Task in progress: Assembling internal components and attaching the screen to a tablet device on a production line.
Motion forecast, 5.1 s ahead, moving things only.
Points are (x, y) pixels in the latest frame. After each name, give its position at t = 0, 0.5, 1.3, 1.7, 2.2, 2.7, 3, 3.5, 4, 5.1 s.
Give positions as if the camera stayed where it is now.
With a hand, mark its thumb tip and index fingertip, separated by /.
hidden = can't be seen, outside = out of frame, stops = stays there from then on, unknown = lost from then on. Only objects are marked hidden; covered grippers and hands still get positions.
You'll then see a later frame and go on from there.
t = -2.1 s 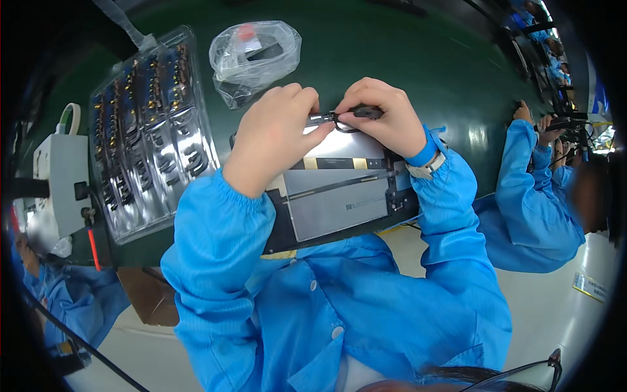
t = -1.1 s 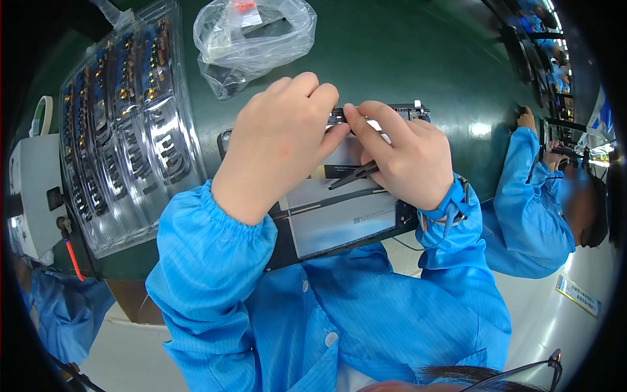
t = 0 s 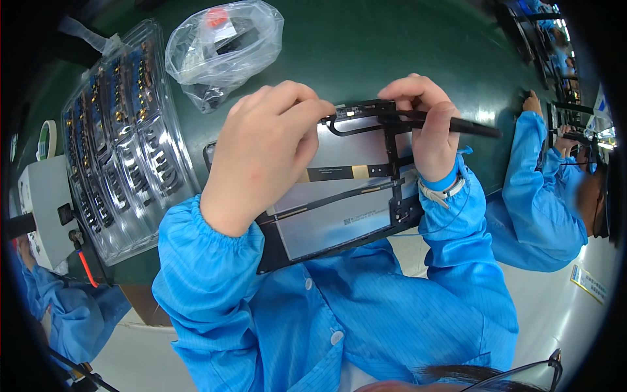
black tweezers: (446, 123) (398, 118) (397, 113) (400, 103) (393, 114) (398, 110) (379, 162) (367, 157) (357, 160) (395, 107)
small circuit board with black flex cable: (338, 114) (331, 118) (330, 117) (330, 117) (330, 117) (330, 117) (326, 117) (316, 118) (318, 118) (330, 106)
left hand: (304, 124)/(321, 111) (321, 150)/(333, 140) (308, 156)/(328, 144) (290, 141)/(321, 112) (303, 157)/(337, 135) (304, 156)/(333, 135) (278, 129)/(283, 125) (282, 125)/(293, 114) (293, 144)/(316, 128) (285, 240)/(264, 199)
right hand: (417, 97)/(385, 96) (366, 120)/(355, 91) (361, 122)/(349, 105) (365, 111)/(352, 93) (357, 124)/(347, 107) (368, 116)/(358, 104) (379, 129)/(355, 116) (367, 128)/(338, 116) (362, 132)/(333, 118) (405, 100)/(362, 81)

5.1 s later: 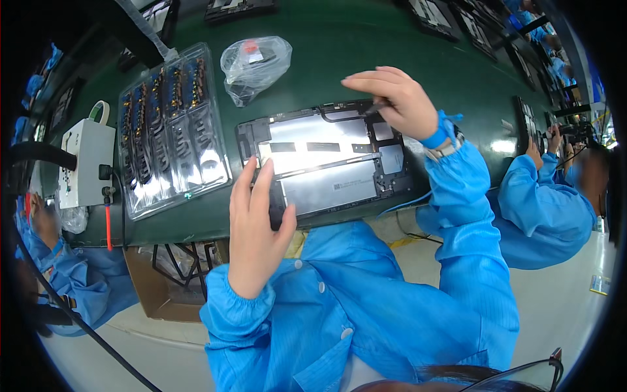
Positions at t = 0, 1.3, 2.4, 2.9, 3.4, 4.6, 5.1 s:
black tweezers: (375, 107) (362, 107) (355, 93) (343, 82) (343, 86) (372, 71) (379, 95)
left hand: (289, 207)/(275, 163) (316, 132)/(323, 114) (324, 126)/(320, 121) (321, 123)/(317, 119) (317, 127)/(312, 117) (311, 126)/(318, 104) (308, 134)/(321, 117)
right hand: (384, 103)/(348, 89) (339, 118)/(334, 110) (336, 108)/(330, 102) (329, 109)/(324, 104) (330, 113)/(325, 106) (345, 82)/(341, 85) (350, 104)/(342, 93)

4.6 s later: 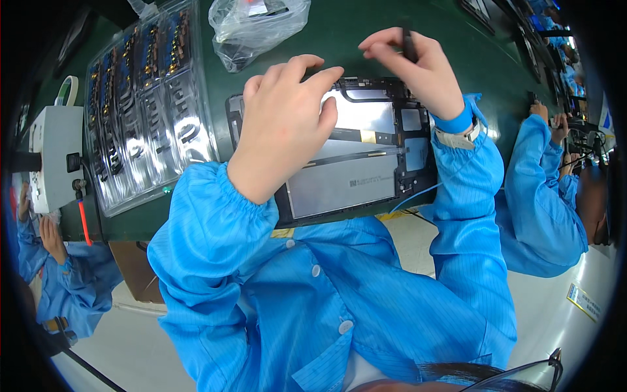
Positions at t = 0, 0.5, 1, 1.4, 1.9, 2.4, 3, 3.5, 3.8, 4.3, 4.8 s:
open tablet assembly: (333, 152) (333, 152) (333, 152) (333, 152) (329, 151) (340, 127) (436, 125) (365, 121) (325, 139) (334, 142) (417, 26)
black tweezers: (408, 45) (411, 75) (422, 64) (445, 59) (356, 105) (384, 69) (409, 62) (433, 57) (340, 88) (419, 143) (430, 66)
left hand: (323, 100)/(333, 73) (318, 111)/(337, 91) (319, 112)/(341, 80) (318, 113)/(340, 81) (329, 224)/(349, 206) (377, 186)/(371, 159) (413, 203)/(487, 191) (421, 189)/(417, 163) (352, 194)/(360, 172) (282, 214)/(251, 181) (405, 124)/(401, 70)
right hand: (372, 52)/(364, 53) (375, 79)/(366, 64) (388, 66)/(379, 56) (409, 57)/(398, 55) (376, 106)/(348, 72) (399, 83)/(375, 60) (477, 62)/(477, 27) (442, 72)/(414, 32) (366, 96)/(337, 74) (412, 148)/(425, 116) (438, 73)/(436, 50)

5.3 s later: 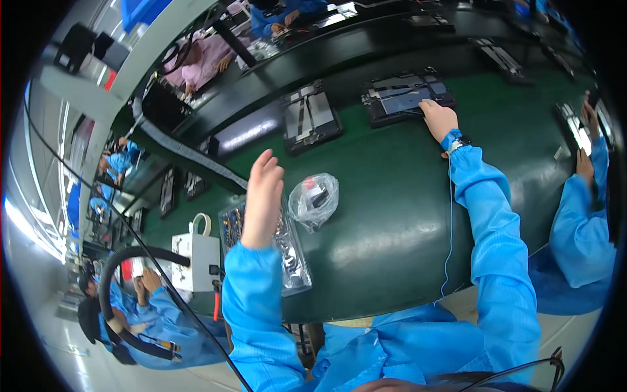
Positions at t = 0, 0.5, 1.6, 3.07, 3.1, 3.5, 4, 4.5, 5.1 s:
open tablet assembly: (407, 97) (397, 100) (378, 100) (328, 129) stops
black tweezers: (383, 145) (320, 125) hidden (456, 241) (445, 231) (334, 187) (337, 193) (339, 187) (332, 197)
open tablet assembly: (310, 118) (296, 122) (293, 236) (355, 271) stops
tiny black adhesive piece: hidden hidden hidden hidden hidden hidden hidden (313, 206) (307, 220)
left hand: (277, 172)/(269, 155) (272, 156)/(275, 157) (241, 259)/(249, 251) (328, 260)/(309, 233) (327, 246)/(307, 220) (340, 234)/(329, 214) (339, 236)/(328, 217) (321, 227)/(310, 211) (310, 226)/(306, 221)
right hand: (423, 115)/(418, 105) (323, 140)/(322, 136) (380, 117)/(377, 108) (434, 239)/(422, 239) (408, 232)/(397, 232) (323, 197)/(318, 187) (329, 206)/(325, 199) (325, 201)/(320, 195) (322, 208)/(316, 203)

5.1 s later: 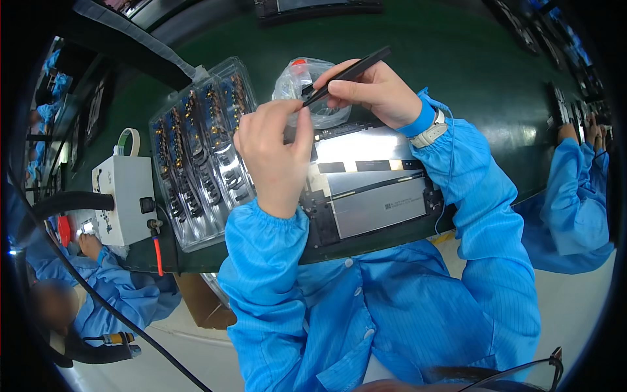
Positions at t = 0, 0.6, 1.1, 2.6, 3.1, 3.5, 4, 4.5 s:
black tweezers: (347, 75) (349, 74) (350, 75) (175, 295) (161, 313) (445, 198) (410, 106) (411, 113)
left hand: (305, 115)/(300, 107) (299, 112)/(295, 106) (301, 112)/(297, 106) (155, 306)/(150, 284) (157, 329)/(144, 310) (266, 251)/(276, 211) (355, 140)/(347, 118) (360, 148)/(363, 122)
right hand: (331, 88)/(317, 83) (332, 88)/(318, 79) (333, 89)/(319, 81) (174, 296)/(169, 296) (150, 318)/(149, 318) (392, 215)/(377, 200) (386, 119)/(378, 111) (388, 125)/(379, 114)

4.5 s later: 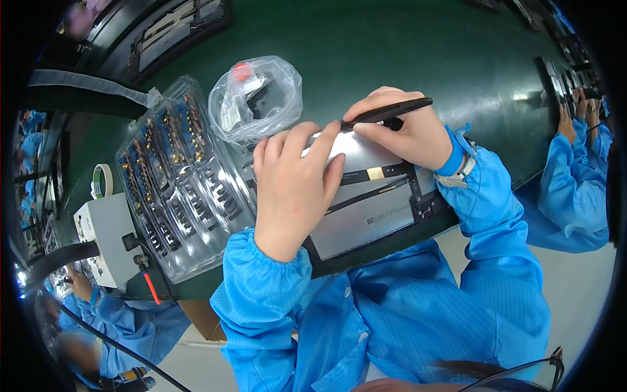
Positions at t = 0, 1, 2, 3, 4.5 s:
black tweezers: (388, 112) (389, 112) (501, 242) (481, 274) (356, 304)
small circuit board with black flex cable: hidden hidden hidden (153, 157) (310, 279)
right hand: (362, 130)/(351, 117) (363, 130)/(352, 117) (494, 212)/(495, 212) (467, 245)/(463, 251) (329, 300)/(320, 293)

